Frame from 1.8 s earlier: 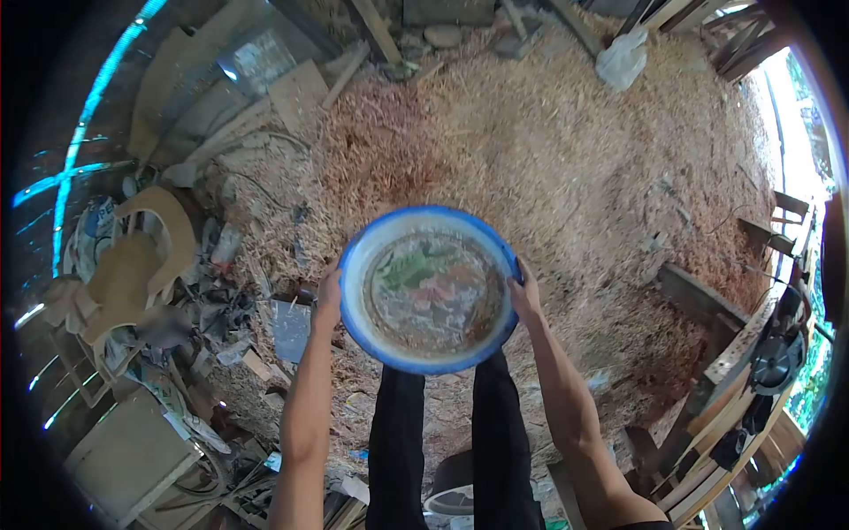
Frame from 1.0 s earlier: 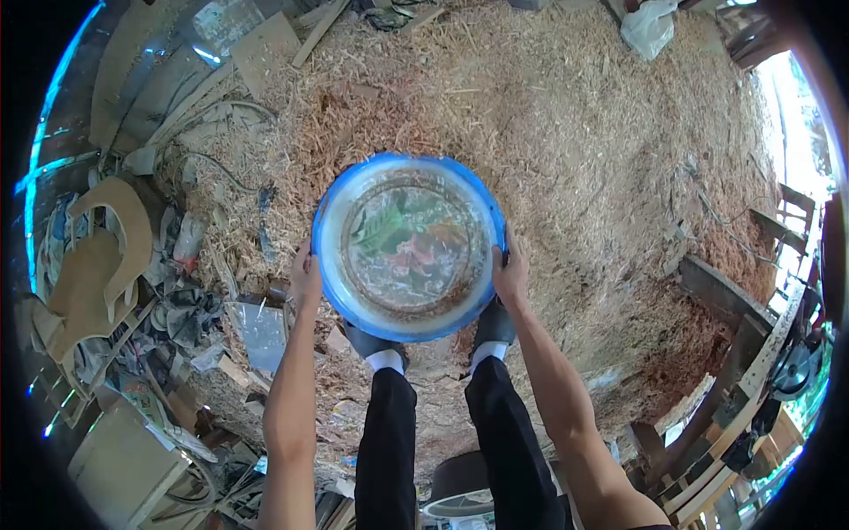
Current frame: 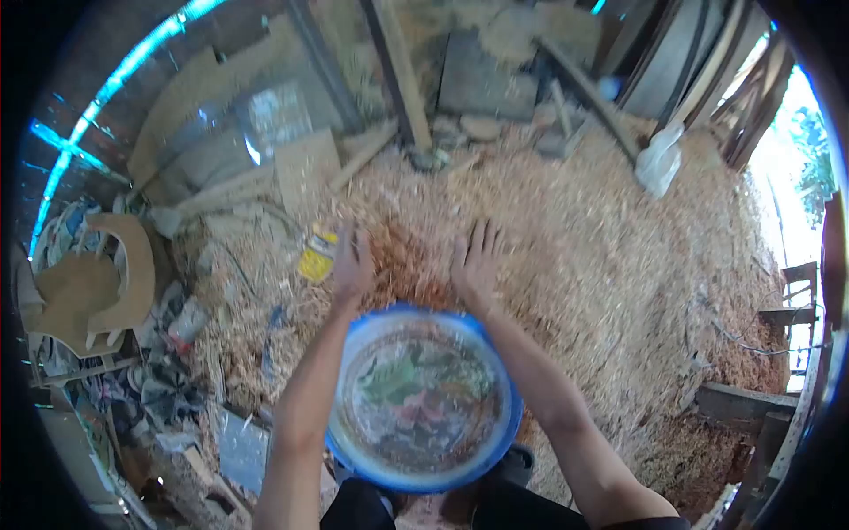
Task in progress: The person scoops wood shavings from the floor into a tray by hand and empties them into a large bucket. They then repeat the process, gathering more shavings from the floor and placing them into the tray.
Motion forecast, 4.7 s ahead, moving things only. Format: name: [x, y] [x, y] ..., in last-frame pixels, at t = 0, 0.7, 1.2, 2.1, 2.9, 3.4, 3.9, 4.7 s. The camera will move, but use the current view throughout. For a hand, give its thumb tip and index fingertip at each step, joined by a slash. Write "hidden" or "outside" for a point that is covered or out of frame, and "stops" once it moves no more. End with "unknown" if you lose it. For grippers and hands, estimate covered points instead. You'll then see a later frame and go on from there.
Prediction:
heap of wood shavings: [411, 258] [454, 256] [448, 256] [433, 268] [428, 322] [431, 323] [428, 327] [423, 335]
left hand: [363, 235]/[349, 218] [405, 237]/[391, 211] [434, 202]/[417, 178] [420, 230]/[435, 231] [356, 276]/[335, 258] [407, 276]/[392, 249] [408, 271]/[394, 246] [402, 323]/[400, 303]
right hand: [461, 239]/[486, 220] [584, 230]/[604, 219] [491, 185]/[502, 167] [464, 253]/[459, 247] [519, 291]/[532, 266] [476, 275]/[482, 250] [469, 275]/[481, 252] [439, 333]/[433, 315]

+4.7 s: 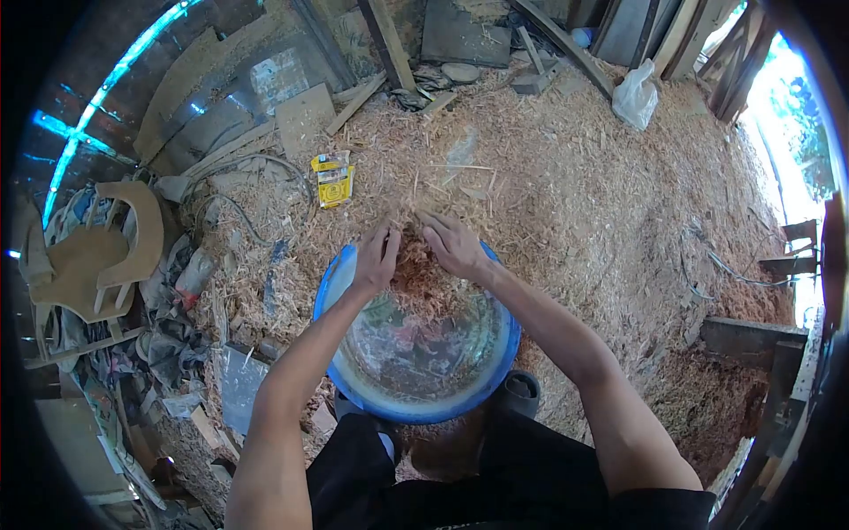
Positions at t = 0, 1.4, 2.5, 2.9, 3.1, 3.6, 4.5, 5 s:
round blue-rimmed floral tray: [417, 334] [447, 307] [474, 321] [468, 404] [474, 408] [527, 364] [509, 370] [509, 370]
heap of wood shavings: [418, 265] [464, 273] [503, 300] [509, 396] [515, 399] [568, 345] [559, 340] [550, 328]
left hand: [394, 235]/[392, 220] [386, 244]/[374, 223] [408, 240]/[422, 226] [466, 335]/[487, 320] [470, 346]/[489, 327] [519, 282]/[532, 263] [553, 223]/[544, 198] [593, 239]/[584, 204]
right hand: [428, 238]/[422, 222] [543, 281]/[545, 253] [561, 368]/[592, 344] [524, 470]/[555, 454] [534, 467]/[561, 449] [594, 411]/[612, 393] [658, 354]/[665, 346] [644, 296]/[648, 292]

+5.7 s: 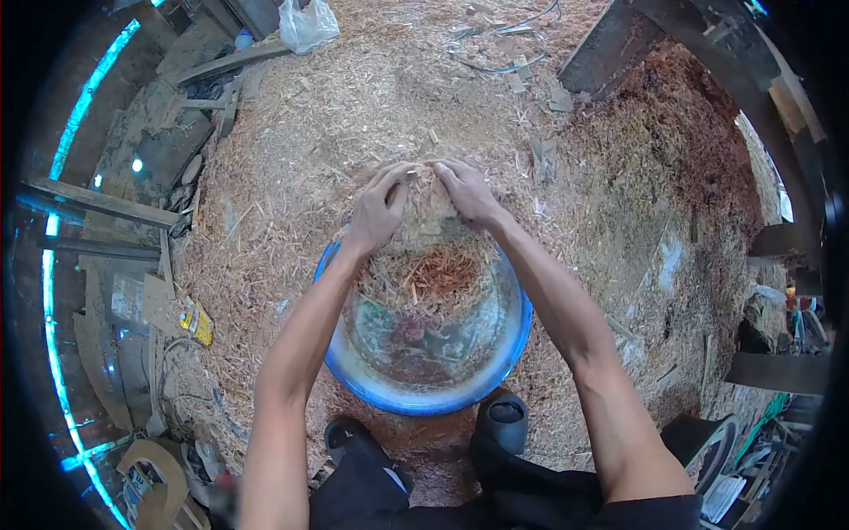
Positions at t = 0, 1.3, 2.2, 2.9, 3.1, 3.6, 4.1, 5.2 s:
heap of wood shavings: [422, 252] [416, 284] [426, 294] [420, 297] [420, 297] [420, 297] [420, 282] [419, 295]
left hand: [406, 187]/[410, 167] [384, 295]/[375, 259] [399, 281]/[389, 242] [387, 171]/[358, 156] [376, 161]/[357, 144] [378, 136]/[350, 121] [396, 143]/[394, 136] [383, 298]/[380, 263]
right hand: [439, 166]/[433, 163] [439, 278]/[436, 235] [471, 231]/[484, 189] [456, 159]/[476, 147] [435, 148]/[440, 138] [422, 126]/[434, 112] [423, 141]/[419, 136] [449, 265]/[441, 230]

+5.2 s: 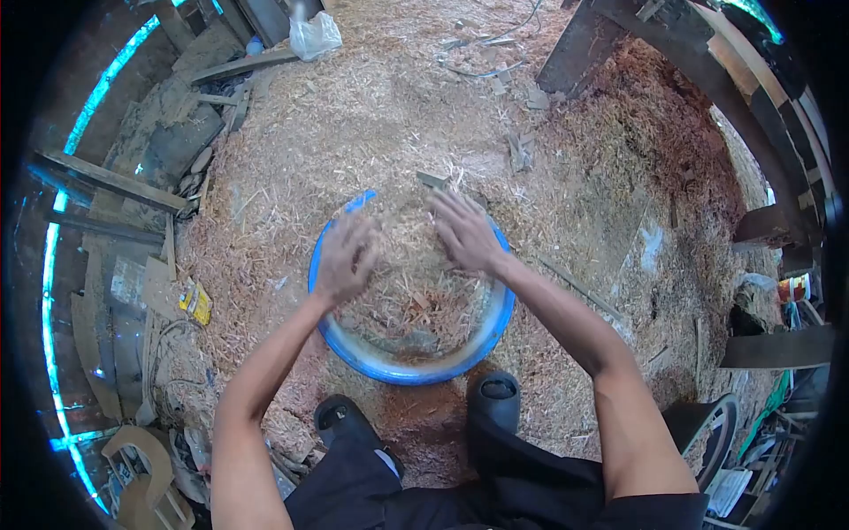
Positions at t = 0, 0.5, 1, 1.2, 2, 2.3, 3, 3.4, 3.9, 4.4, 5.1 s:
round blue-rimmed floral tray: [411, 288] [411, 288] [412, 288] [409, 284] [571, 298] [610, 315] [688, 449] [626, 489] [641, 488] [656, 476] [651, 484]
heap of wood shavings: [411, 272] [409, 274] [412, 272] [411, 269] [581, 275] [618, 291] [678, 427] [624, 470] [639, 470] [658, 457] [657, 465]
left hand: [377, 259]/[375, 226] [400, 309]/[387, 256] [332, 275]/[311, 248] [328, 269]/[317, 251] [522, 180]/[531, 167] [580, 203]/[587, 190] [744, 373]/[742, 350] [696, 441]/[704, 422] [707, 449]/[713, 434] [717, 434]/[717, 421] [713, 446]/[713, 433]
right hand: [436, 227]/[429, 199] [424, 273]/[415, 238] [513, 272]/[525, 243] [504, 285]/[519, 260] [661, 385]/[673, 362] [685, 394]/[694, 374] [718, 508]/[718, 503] outside outside outside/[649, 529] outside

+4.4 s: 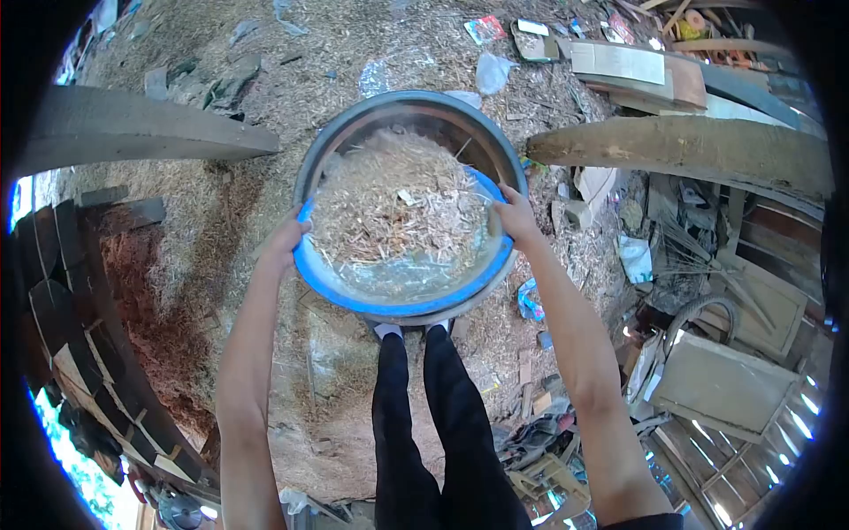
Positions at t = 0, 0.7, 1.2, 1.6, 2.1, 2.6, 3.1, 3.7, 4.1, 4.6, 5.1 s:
round blue-rimmed floral tray: [405, 242] [420, 235] [424, 239] [421, 238] [425, 254] [412, 292] [362, 376] [375, 420] [381, 425] [407, 379] [477, 366]
heap of wood shavings: [395, 209] [410, 191] [413, 179] [408, 167] [397, 158] [397, 158] [397, 158] hidden hidden hidden hidden
left hand: [309, 226]/[303, 206] [326, 213]/[320, 194] [327, 210]/[324, 191] [323, 221]/[319, 205] [328, 248]/[323, 230] [322, 304]/[308, 289] [322, 410]/[311, 401] [400, 441]/[395, 438] [426, 444]/[424, 440] [462, 398]/[463, 395] [515, 386]/[509, 384]
right hand: [495, 206]/[498, 187] [514, 204]/[508, 188] [515, 203]/[515, 187] [508, 202]/[505, 188] [515, 215]/[510, 199] [498, 239]/[500, 216] [392, 303]/[382, 277] [323, 395]/[309, 383] [319, 408]/[310, 398] [335, 367]/[327, 363] [415, 356]/[399, 347]

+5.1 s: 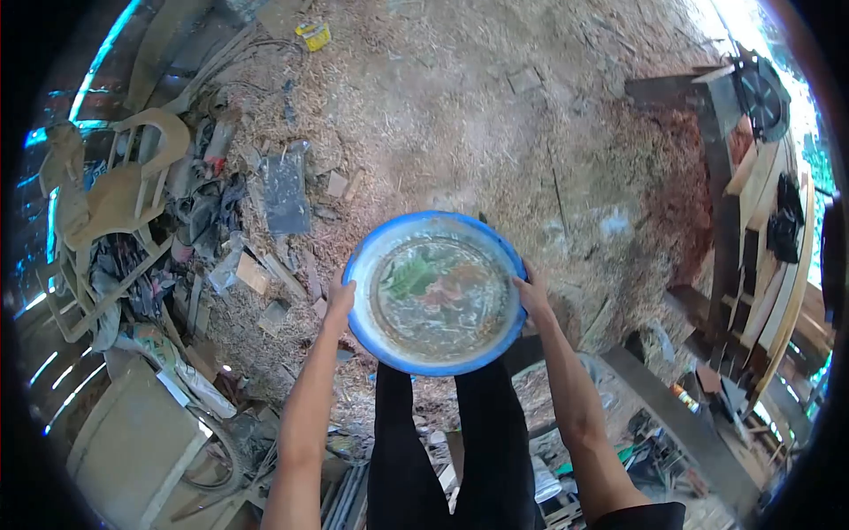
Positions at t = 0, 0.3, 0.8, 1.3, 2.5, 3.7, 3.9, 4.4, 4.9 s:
round blue-rimmed floral tray: [434, 293] [422, 293] [417, 279] [426, 275] [427, 129] [429, 90] stops
heap of wood shavings: hidden hidden hidden hidden [454, 71] [464, 32] [465, 26] [462, 25] [468, 21]
left hand: [354, 285]/[349, 267] [354, 286]/[349, 271] [360, 265]/[354, 253] [363, 264]/[358, 248] [372, 102]/[369, 93] [382, 71]/[374, 64] [378, 58]/[368, 56] outside outside
right hand: [513, 277]/[521, 259] [490, 293]/[500, 276] [484, 291]/[499, 275] [496, 287]/[512, 269] [506, 125]/[516, 114] [510, 93]/[517, 82] [523, 79]/[525, 74] [528, 18]/[541, 19] [524, 12]/[537, 16]

